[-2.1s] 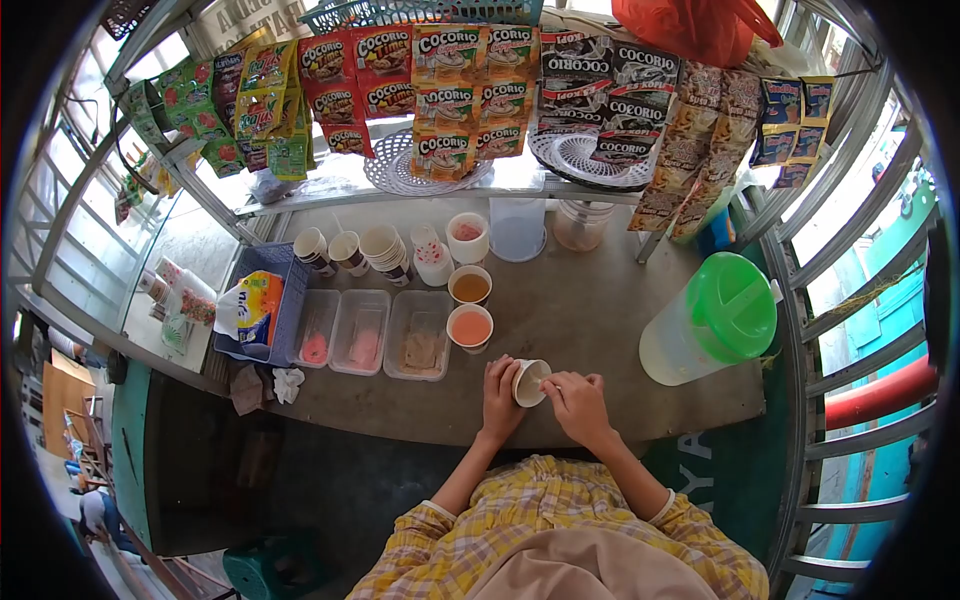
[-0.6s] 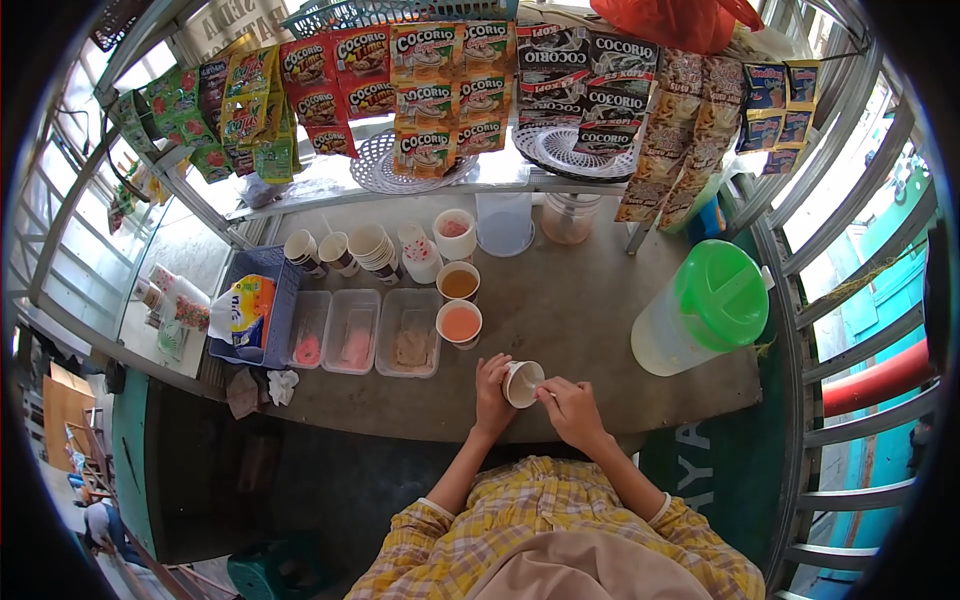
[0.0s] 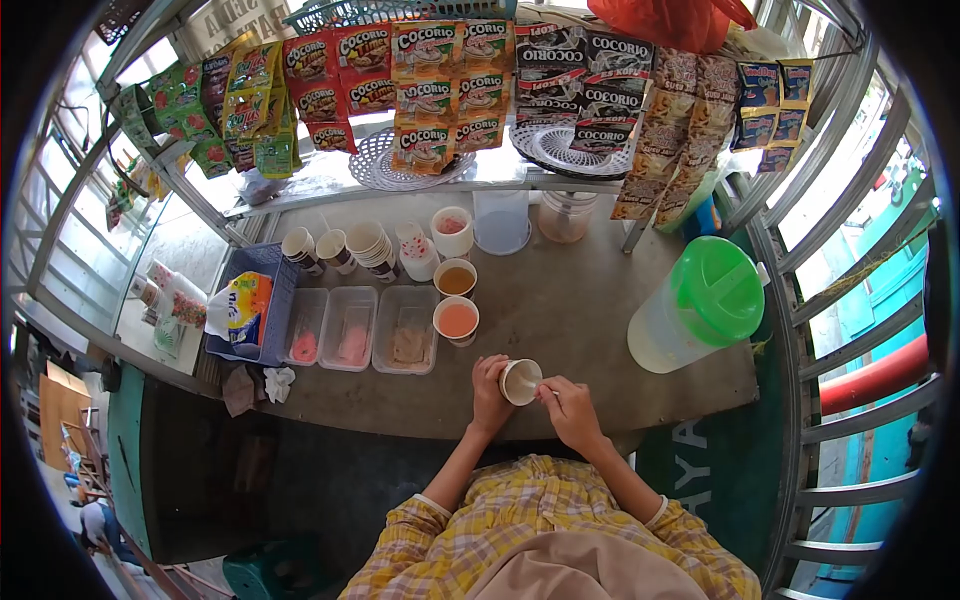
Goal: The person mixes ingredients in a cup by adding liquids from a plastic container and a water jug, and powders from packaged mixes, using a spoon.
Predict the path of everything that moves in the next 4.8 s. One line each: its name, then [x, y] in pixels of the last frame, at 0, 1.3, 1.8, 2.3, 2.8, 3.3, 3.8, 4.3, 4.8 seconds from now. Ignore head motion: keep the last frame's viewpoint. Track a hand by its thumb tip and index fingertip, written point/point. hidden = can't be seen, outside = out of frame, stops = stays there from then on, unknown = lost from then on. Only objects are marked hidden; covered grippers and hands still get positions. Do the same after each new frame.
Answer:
white paper cup: [521, 381] [523, 379] [523, 365] [526, 368] [517, 376] [523, 380] [521, 379] [537, 374] [568, 366]
white plastic spoon: [533, 384] [533, 374] [528, 358] [529, 355] [534, 376] [517, 384] [524, 361] [552, 355] [623, 350]
left hand: [527, 387]/[505, 363] [529, 387]/[505, 363] [540, 374]/[502, 349] [534, 371]/[505, 351] [523, 377]/[500, 357] [529, 385]/[503, 361] [527, 382]/[503, 362] [547, 382]/[519, 354] [583, 383]/[554, 342]
right hand: [541, 392]/[538, 393] [545, 390]/[540, 388] [541, 393]/[539, 387] [552, 392]/[546, 392] [562, 402]/[553, 405] [539, 398]/[541, 397] [546, 366]/[542, 371] [555, 377]/[553, 365] [769, 332]/[762, 322]

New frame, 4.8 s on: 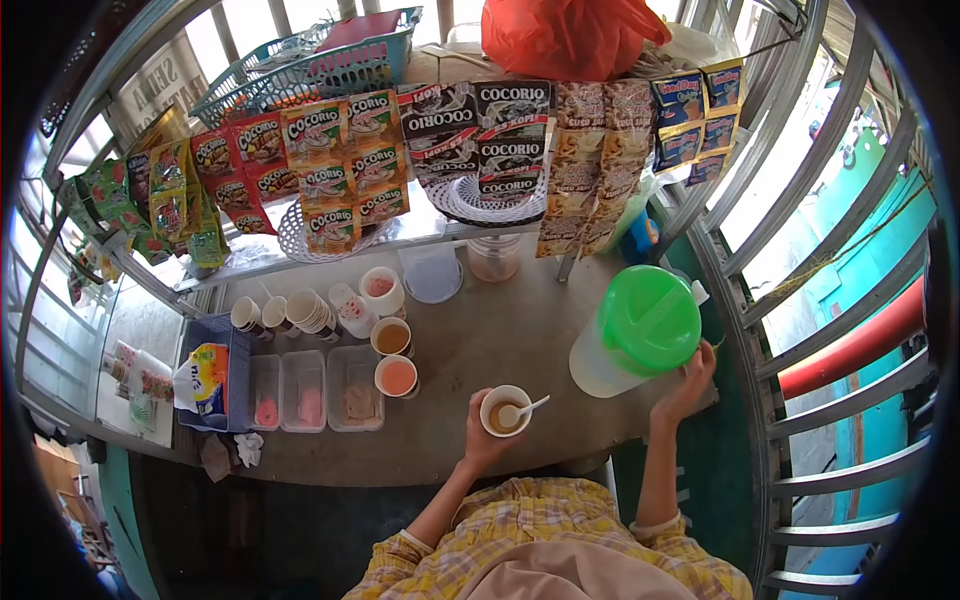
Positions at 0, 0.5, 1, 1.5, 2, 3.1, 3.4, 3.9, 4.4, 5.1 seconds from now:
white paper cup: [506, 411] [509, 434] [503, 435] [507, 436] [497, 437] [488, 449] stops
water jug with green lid: [638, 331] [634, 332] [595, 361] [581, 370] [567, 378] [558, 392] [556, 395] stops
left hand: [524, 424]/[489, 391] [526, 452]/[504, 408] [520, 460]/[501, 411] [519, 460]/[501, 413] [511, 463]/[494, 416] stops
right hand: [707, 356]/[700, 343] [690, 285]/[658, 272] [640, 309]/[604, 296] [617, 319]/[584, 307] [599, 329]/[571, 313] [585, 347]/[559, 330] [580, 353]/[554, 335] [577, 355]/[550, 337] stops

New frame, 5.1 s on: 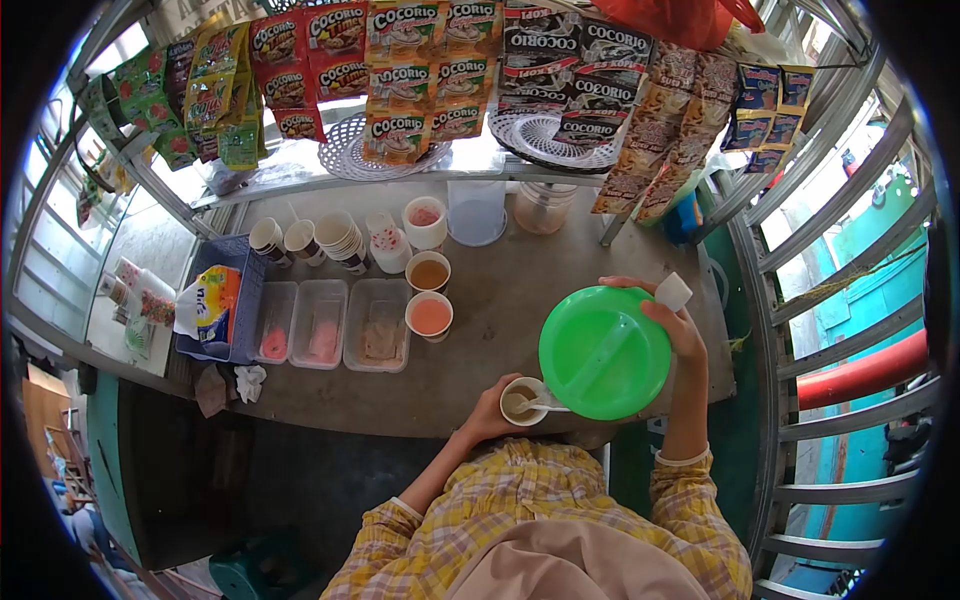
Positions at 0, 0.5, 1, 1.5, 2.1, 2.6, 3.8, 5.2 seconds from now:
left hand: [534, 422]/[526, 379] [532, 423]/[525, 376] [529, 426]/[524, 378] [529, 426]/[524, 378] [529, 426]/[517, 375] [519, 466]/[504, 466] outside [529, 427]/[508, 377]

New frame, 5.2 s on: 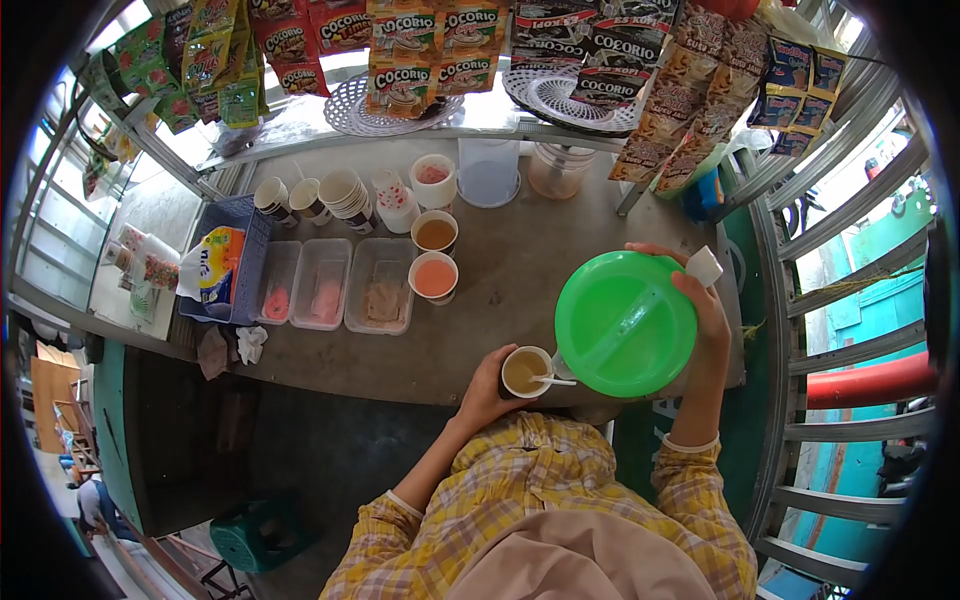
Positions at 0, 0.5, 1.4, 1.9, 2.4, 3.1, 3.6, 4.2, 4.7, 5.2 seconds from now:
white paper cup: [526, 372] [542, 367] [539, 340] [538, 341] [539, 340] [539, 341] [540, 339] [532, 341] [477, 336] [458, 334]
white plastic spoon: [549, 379] [549, 379] [549, 379] [568, 332] [545, 344] [540, 334] [541, 346] [551, 328] [498, 276] [428, 216]
water jug with green lid: [626, 324] [642, 316] [700, 288] stops
left hand: [532, 399]/[512, 345] [549, 391]/[538, 339] [549, 362]/[531, 316] [550, 360]/[530, 314] [551, 361]/[528, 316] [551, 361]/[527, 313] [551, 361]/[529, 316] [544, 358]/[521, 317] [492, 351]/[462, 318] [474, 347]/[445, 316]
right hand: [674, 274]/[640, 250] [699, 267]/[661, 242] [766, 277]/[752, 259] [573, 341]/[577, 323] [557, 358]/[550, 356] [558, 343]/[552, 341] [554, 350]/[552, 349] [599, 322]/[585, 332] [575, 269]/[554, 281] [489, 206]/[474, 218]

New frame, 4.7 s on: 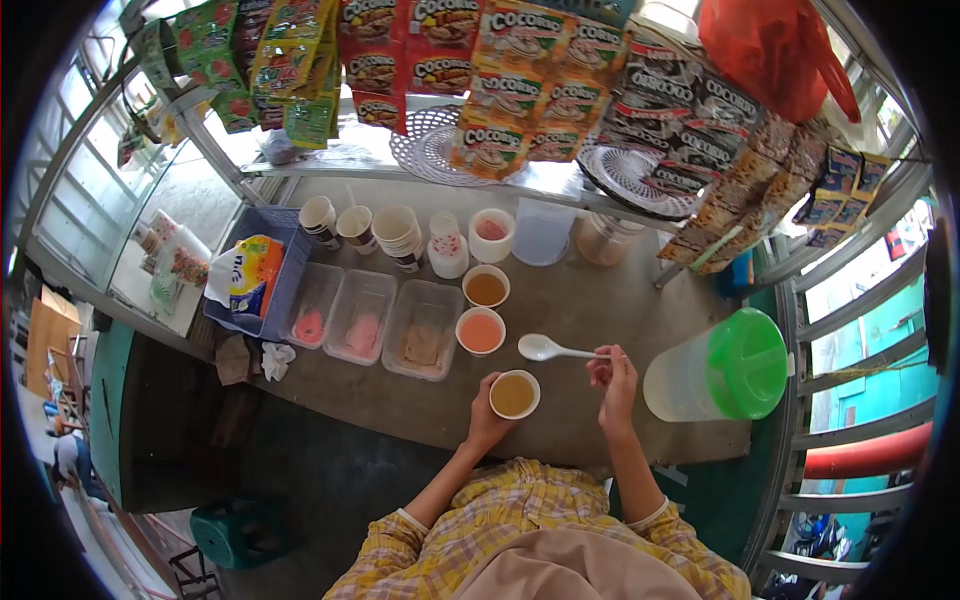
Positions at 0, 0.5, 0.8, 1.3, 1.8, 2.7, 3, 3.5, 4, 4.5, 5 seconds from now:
white paper cup: [514, 394] [496, 390] [498, 390] [497, 388] [496, 388] [496, 387] [495, 387] [496, 386] [495, 386] [494, 387] [474, 381]
white plastic spoon: [555, 349] [501, 286] [499, 289] [509, 306] [526, 363] [514, 378] [513, 381] [507, 403] [502, 390] [502, 396] [495, 386]
left hand: [526, 409]/[502, 375] [508, 403]/[484, 370] [508, 402]/[484, 369] [508, 401]/[482, 368] [511, 403]/[482, 366] [511, 403]/[483, 365] [511, 403]/[484, 366] [511, 402]/[483, 367] [514, 402]/[484, 366] [513, 402]/[481, 367] [496, 390]/[455, 365]
right hand: [619, 346]/[598, 353] [546, 273]/[529, 281] [548, 273]/[532, 282] [570, 285]/[552, 296] [594, 339]/[571, 353] [557, 394]/[543, 394] [551, 399]/[538, 398] [531, 402]/[525, 406] [525, 397]/[519, 397] [525, 399]/[518, 399] [532, 396]/[523, 396]

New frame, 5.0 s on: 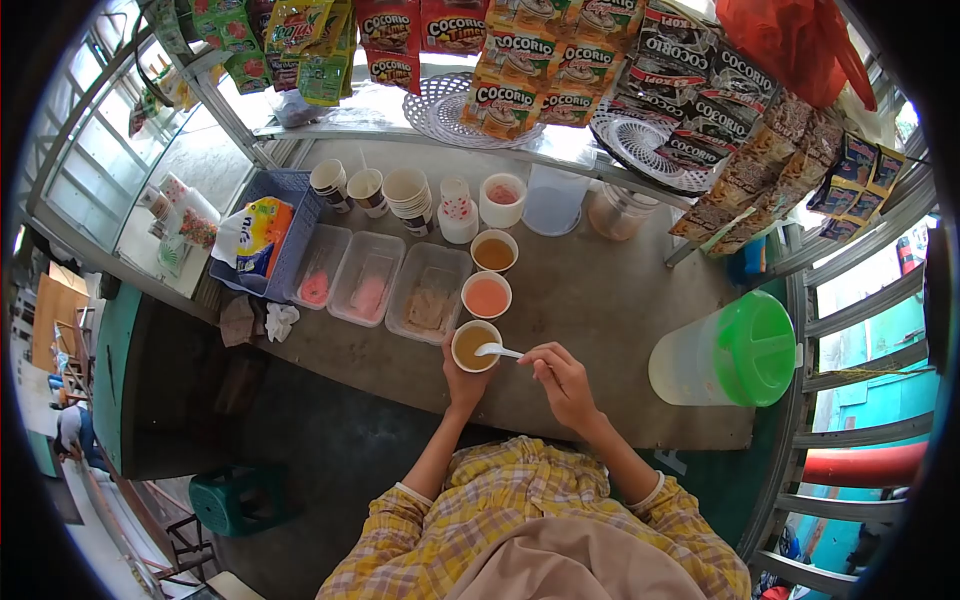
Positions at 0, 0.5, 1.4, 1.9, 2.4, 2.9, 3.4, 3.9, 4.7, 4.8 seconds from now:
white plastic spoon: [498, 351] [497, 345] [525, 264] [497, 245] [496, 241] [519, 229] [509, 303] [475, 349] [485, 358] [482, 359]
right hand: [535, 362]/[526, 362] [529, 353]/[523, 359] [591, 255]/[569, 268] [515, 253]/[512, 255] [518, 224]/[516, 237] [568, 226]/[552, 235] [577, 289]/[553, 300] [504, 367]/[497, 366] [503, 360]/[500, 358] [506, 358]/[502, 357]

